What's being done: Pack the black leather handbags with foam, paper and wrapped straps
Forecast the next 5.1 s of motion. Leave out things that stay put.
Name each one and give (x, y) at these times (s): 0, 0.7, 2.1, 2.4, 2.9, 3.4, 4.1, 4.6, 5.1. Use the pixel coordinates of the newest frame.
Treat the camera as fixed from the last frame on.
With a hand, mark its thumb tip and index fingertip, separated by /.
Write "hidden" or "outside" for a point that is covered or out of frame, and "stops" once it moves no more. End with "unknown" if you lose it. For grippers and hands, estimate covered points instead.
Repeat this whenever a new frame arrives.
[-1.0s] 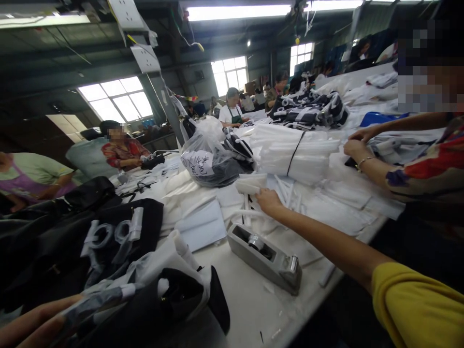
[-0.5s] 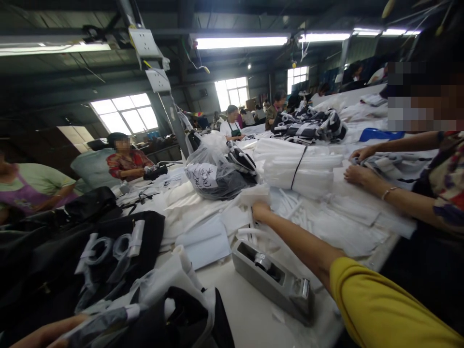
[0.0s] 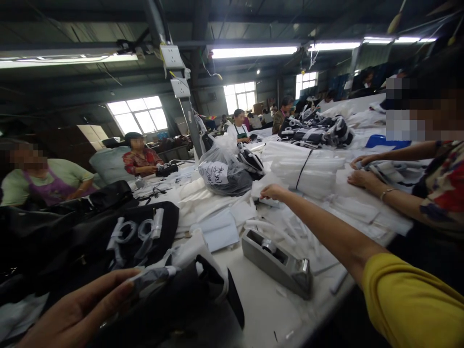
black leather handbag with wrapped straps: (178, 295) (166, 319) outside outside outside outside outside outside outside
small stack of white paper sheets: (267, 186) (269, 197) (240, 211) stops
left hand: (129, 280)/(142, 274) (129, 290)/(143, 278) outside/(139, 305) outside/(133, 315) outside/(137, 307) outside/(137, 302) outside/(139, 312) (109, 347)/(152, 301) (96, 336)/(140, 310)
right hand: (258, 195)/(259, 193) (252, 213)/(253, 209) (139, 296)/(102, 314) (117, 341)/(99, 331) outside outside outside outside outside

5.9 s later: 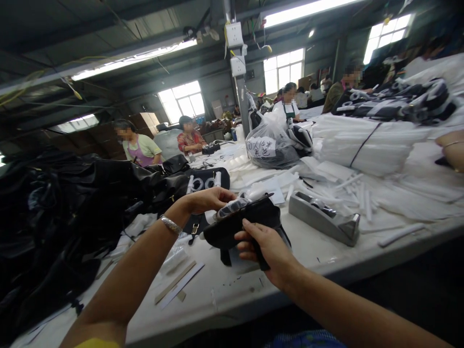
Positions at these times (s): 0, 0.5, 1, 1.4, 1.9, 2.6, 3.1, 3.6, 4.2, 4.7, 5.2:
black leather handbag with wrapped straps: (243, 224) (238, 225) (237, 226) (239, 223) (235, 231) (234, 227) (232, 228) (235, 230) (240, 228) (244, 228) (247, 230)
left hand: (236, 212)/(238, 210) (237, 212)/(238, 210) (237, 216)/(239, 212) (238, 197)/(237, 200) (228, 186)/(228, 189) (217, 181)/(219, 184) (221, 189)/(220, 191) (220, 191)/(219, 193) (223, 183)/(224, 189) (231, 191)/(231, 184) (236, 201)/(236, 192)
right hand: (243, 221)/(242, 230) (240, 213)/(243, 227) (241, 212)/(248, 228) (240, 212)/(242, 221) (243, 219)/(230, 203) (233, 197)/(226, 194) (221, 194)/(220, 189) (222, 195)/(223, 195) (238, 191)/(230, 183) (239, 194)/(235, 192) (239, 198)/(236, 190)

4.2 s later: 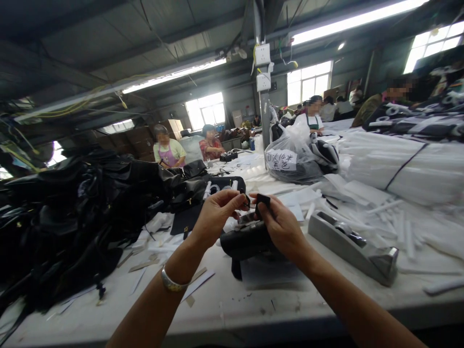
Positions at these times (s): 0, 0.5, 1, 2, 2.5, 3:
black leather handbag with wrapped straps: (259, 243) (264, 244) (266, 246) (270, 246) (270, 245) (275, 247)
left hand: (246, 196)/(246, 201) (253, 205)/(252, 197) (257, 215)/(258, 206) (257, 208)/(258, 209) (235, 190)/(238, 189) (251, 232)/(264, 230)
right hand: (259, 205)/(251, 196) (261, 208)/(255, 205) (259, 212)/(256, 203) (264, 215)/(264, 208) (264, 215)/(261, 219) (260, 221)/(249, 211)

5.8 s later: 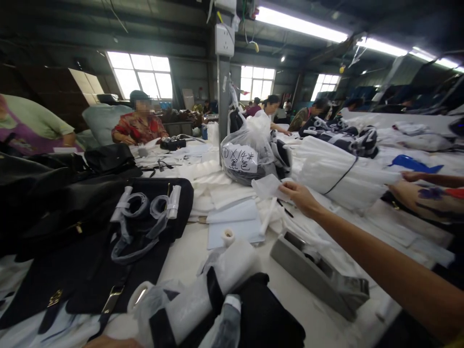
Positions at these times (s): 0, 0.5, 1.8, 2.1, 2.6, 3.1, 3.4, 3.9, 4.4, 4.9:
black leather handbag with wrapped straps: hidden outside outside (226, 319) (211, 259) outside outside outside outside hidden
white tissue paper sheet: (267, 187) (301, 225) outside outside (265, 279) outside outside outside outside outside
right hand: (278, 188)/(276, 193) (332, 226)/(318, 223) outside (321, 320)/(298, 299) (260, 286)/(248, 276) outside outside outside outside outside

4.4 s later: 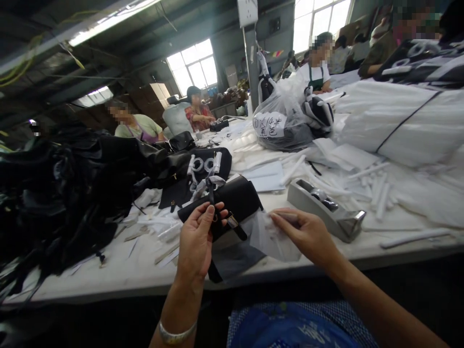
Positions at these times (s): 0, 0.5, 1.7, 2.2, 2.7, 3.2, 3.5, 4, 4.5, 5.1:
black leather handbag with wrapped straps: (225, 217) (221, 223) (219, 225) (223, 226) (224, 224) (225, 224) (223, 228) stops
white tissue paper sheet: (274, 237) (242, 240) (211, 244) (213, 247) (213, 251) (211, 257) (204, 252) (202, 250) (203, 247) (203, 255)
left hand: (216, 206)/(212, 204) (217, 227)/(216, 220) (193, 276)/(204, 257) (217, 245)/(209, 235) (214, 249)/(205, 240) (215, 254)/(215, 243) (219, 269)/(221, 253) (209, 295)/(212, 283) (209, 250)/(209, 246) (215, 284)/(208, 275)
right hand: (274, 219)/(271, 220) (233, 217)/(231, 218) (213, 228)/(215, 222) (215, 232)/(218, 226) (221, 239)/(216, 229) (215, 238)/(215, 238) (216, 236)/(216, 236) (215, 238)/(215, 236) (215, 241)/(213, 239) (214, 241)/(213, 240)

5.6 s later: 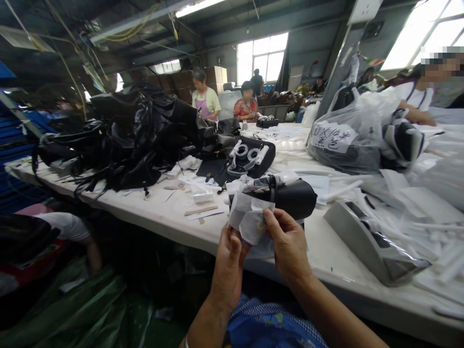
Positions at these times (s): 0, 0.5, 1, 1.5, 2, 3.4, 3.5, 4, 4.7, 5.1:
black leather handbag with wrapped straps: (274, 206) (271, 209) (272, 206) (274, 210) (275, 209) (275, 208) (274, 208) (277, 214) stops
white tissue paper sheet: (250, 218) (248, 229) (269, 239) (267, 234) (266, 237) (259, 226) (260, 227) (264, 229) (261, 234) (255, 233)
left hand: (236, 234)/(242, 219) (254, 226)/(247, 217) (253, 242)/(262, 227) (249, 253)/(264, 238) (265, 230)/(264, 224) (260, 226)/(258, 222) (258, 226)/(255, 222) (262, 239)/(264, 229) (252, 237)/(251, 231) (257, 237)/(249, 229)
right hand: (265, 213)/(262, 214) (262, 215)/(258, 217) (268, 213)/(265, 224) (266, 218)/(262, 227) (267, 222)/(262, 218) (271, 218)/(268, 204) (276, 224)/(277, 210) (275, 237)/(261, 220) (269, 225)/(259, 222) (261, 227)/(253, 222)

